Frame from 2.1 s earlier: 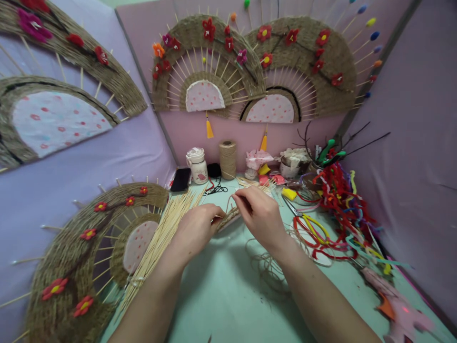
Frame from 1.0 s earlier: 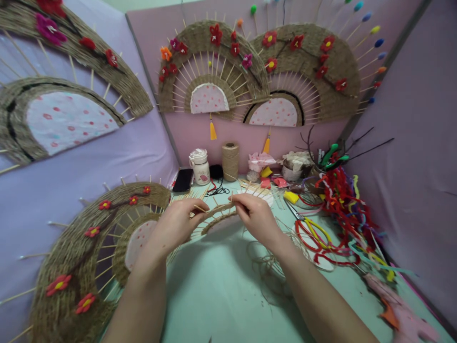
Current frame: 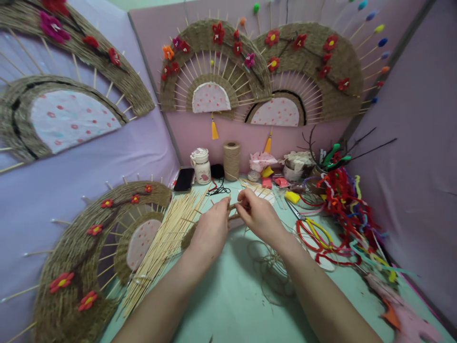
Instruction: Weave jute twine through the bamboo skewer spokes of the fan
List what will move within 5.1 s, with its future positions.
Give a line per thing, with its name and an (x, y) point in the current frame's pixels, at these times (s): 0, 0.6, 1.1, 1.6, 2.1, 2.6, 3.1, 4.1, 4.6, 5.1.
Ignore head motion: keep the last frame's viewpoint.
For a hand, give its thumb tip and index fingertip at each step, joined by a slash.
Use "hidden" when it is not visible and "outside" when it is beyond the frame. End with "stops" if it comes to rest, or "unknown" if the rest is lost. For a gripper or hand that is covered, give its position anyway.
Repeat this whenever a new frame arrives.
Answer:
small unfinished skewer and jute fan: (231, 215) (229, 214) (207, 212) (206, 219) (211, 222) (218, 217) (220, 222) (221, 225) (218, 226) (224, 223)
left hand: (226, 210)/(232, 202) (220, 202)/(222, 205) (195, 205)/(196, 204) (199, 209)/(200, 209) (205, 208)/(205, 211) (210, 205)/(211, 208) (211, 206)/(213, 211) (215, 209)/(217, 213) (212, 206)/(214, 211) (215, 205)/(215, 190)
right hand: (239, 205)/(237, 202) (260, 205)/(262, 210) (326, 183)/(332, 192) (365, 167)/(345, 150) (296, 203)/(295, 198) (232, 209)/(234, 207) (235, 205)/(235, 209) (245, 198)/(236, 188) (260, 199)/(264, 208) (256, 213)/(262, 218)

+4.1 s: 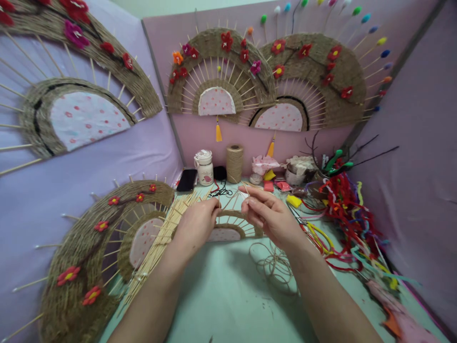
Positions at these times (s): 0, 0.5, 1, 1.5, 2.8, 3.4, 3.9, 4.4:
small unfinished skewer and jute fan: (224, 226) (221, 226) (227, 224) (219, 228) (226, 216) (225, 207) (222, 204) (220, 204)
left hand: (219, 209)/(220, 214) (216, 207)/(218, 212) (219, 206)/(219, 191) (241, 216)/(239, 192) (233, 203)/(230, 203) (226, 197)/(213, 204) (212, 194)/(199, 201) (210, 192)/(197, 199)
right hand: (249, 199)/(240, 189) (263, 201)/(267, 210) (259, 215)/(264, 221) (261, 218)/(266, 223) (270, 206)/(278, 217) (260, 205)/(267, 213) (257, 199)/(261, 207) (282, 189)/(279, 191)

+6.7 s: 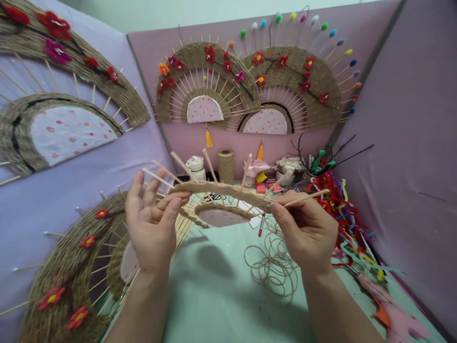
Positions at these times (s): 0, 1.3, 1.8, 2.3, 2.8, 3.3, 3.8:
small unfinished skewer and jute fan: (220, 204) (209, 191) (212, 190) (211, 189) (205, 186) (202, 188) (210, 191)
loose length of jute twine: (271, 264) (272, 268) (277, 267) (276, 263) (270, 277) (270, 272) (274, 263)
left hand: (179, 196)/(144, 173) (226, 215)/(227, 205) (225, 213)/(228, 203) (224, 212)/(225, 202) (223, 214)/(218, 199) (218, 215)/(225, 204) (220, 222)/(232, 209)
right hand: (272, 208)/(273, 208) (291, 248)/(290, 250) (307, 218)/(305, 222) (291, 210)/(290, 214) (250, 233)/(247, 238) (266, 227)/(264, 228) (277, 217)/(278, 223)

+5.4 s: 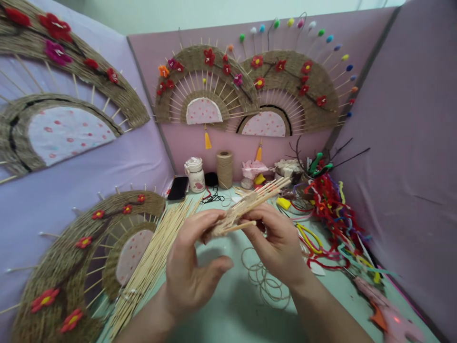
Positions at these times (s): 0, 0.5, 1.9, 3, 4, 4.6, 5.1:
small unfinished skewer and jute fan: (237, 212) (224, 217) (252, 197) (236, 202) (194, 198) (199, 210) (190, 206)
loose length of jute twine: (264, 278) (263, 284) (308, 280) (299, 283) (270, 279) (270, 268) (271, 273)
left hand: (228, 259)/(218, 217) (190, 236)/(198, 221) (257, 169)/(257, 173) (218, 159)/(217, 150) (163, 184)/(159, 179) (179, 204)/(176, 195) (146, 195)/(141, 192)
right hand: (242, 222)/(241, 228) (236, 234)/(234, 239) (315, 181)/(311, 181) (275, 188)/(270, 193) (251, 199)/(249, 204) (274, 189)/(274, 201) (294, 187)/(296, 191)

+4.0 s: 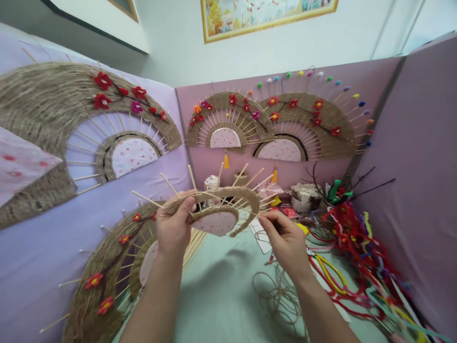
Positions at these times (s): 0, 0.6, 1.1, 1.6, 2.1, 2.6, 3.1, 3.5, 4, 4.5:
small unfinished skewer and jute fan: (214, 212) (218, 222) (211, 218) (204, 210) (224, 218) (236, 224) (237, 227) (241, 229) (244, 230) (236, 224)
loose length of jute twine: (277, 297) (277, 285) (282, 300) (284, 295) (283, 293) (286, 294) (291, 293) (301, 292) (301, 292) (291, 295)
left hand: (193, 198)/(190, 194) (204, 215)/(201, 208) (181, 205)/(177, 203) (177, 205)/(173, 202) (212, 218)/(211, 211) (226, 228)/(224, 217) (226, 230)/(228, 223) (227, 232)/(230, 227) (229, 233)/(231, 228) (217, 224)/(216, 217)
right hand: (262, 218)/(261, 223) (283, 212)/(284, 222) (307, 213)/(309, 216) (292, 247)/(288, 227) (235, 237)/(238, 222) (266, 218)/(265, 222) (275, 216)/(275, 221) (309, 214)/(307, 213) (301, 211)/(306, 213) (273, 211)/(273, 200)

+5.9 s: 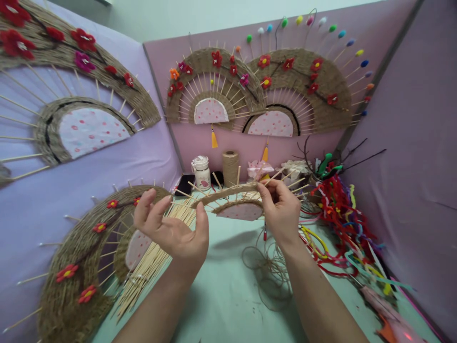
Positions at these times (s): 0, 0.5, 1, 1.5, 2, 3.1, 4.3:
small unfinished skewer and jute fan: (234, 202) (234, 207) (231, 218) (233, 220) (235, 220) stops
loose length of jute twine: (268, 271) (263, 268) (261, 268) (260, 268) (259, 268) (265, 269) (266, 272)
left hand: (199, 203)/(166, 201) (226, 210)/(224, 182) (224, 209)/(227, 194) (226, 207)/(230, 207) (225, 208)/(229, 212) (218, 204)/(220, 206) (228, 206)/(215, 181)
right hand: (261, 186)/(260, 186) (241, 197)/(239, 196) (234, 205)/(235, 198) (236, 204)/(238, 200) (244, 201)/(242, 192) (251, 200)/(252, 203) (251, 203)/(251, 206)

